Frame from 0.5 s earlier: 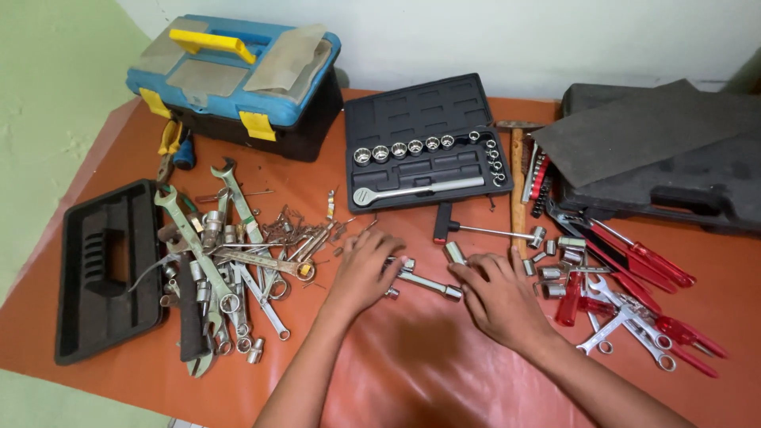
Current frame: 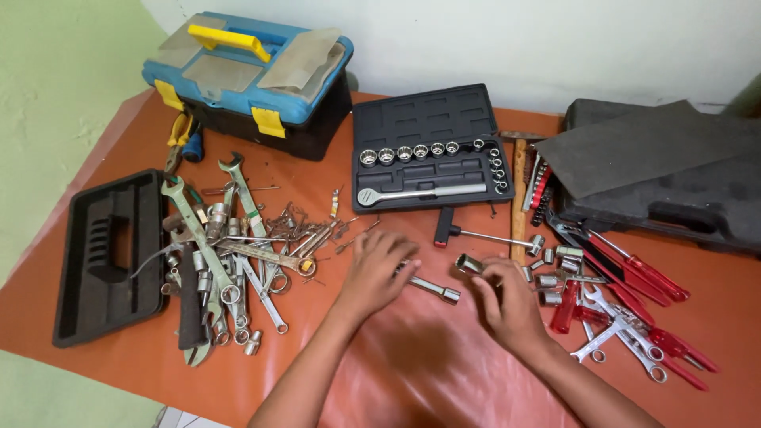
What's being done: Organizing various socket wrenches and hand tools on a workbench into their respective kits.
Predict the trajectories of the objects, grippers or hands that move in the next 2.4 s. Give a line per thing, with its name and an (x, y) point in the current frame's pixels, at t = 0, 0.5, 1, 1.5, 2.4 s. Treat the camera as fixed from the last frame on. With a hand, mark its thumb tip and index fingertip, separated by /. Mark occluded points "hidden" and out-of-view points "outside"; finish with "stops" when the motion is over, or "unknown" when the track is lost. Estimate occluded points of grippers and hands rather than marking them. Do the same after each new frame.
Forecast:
chrome deep socket: (470, 264) (499, 259) (424, 159) (381, 177) (382, 177)
left hand: (416, 264)/(413, 249) (484, 281)/(484, 249) (404, 161)/(405, 151) (373, 177)/(373, 172) (368, 179)/(375, 171)
right hand: (475, 282)/(485, 278) (501, 267)/(502, 246) (425, 169)/(427, 151) (391, 182)/(385, 167) (394, 173)/(391, 168)

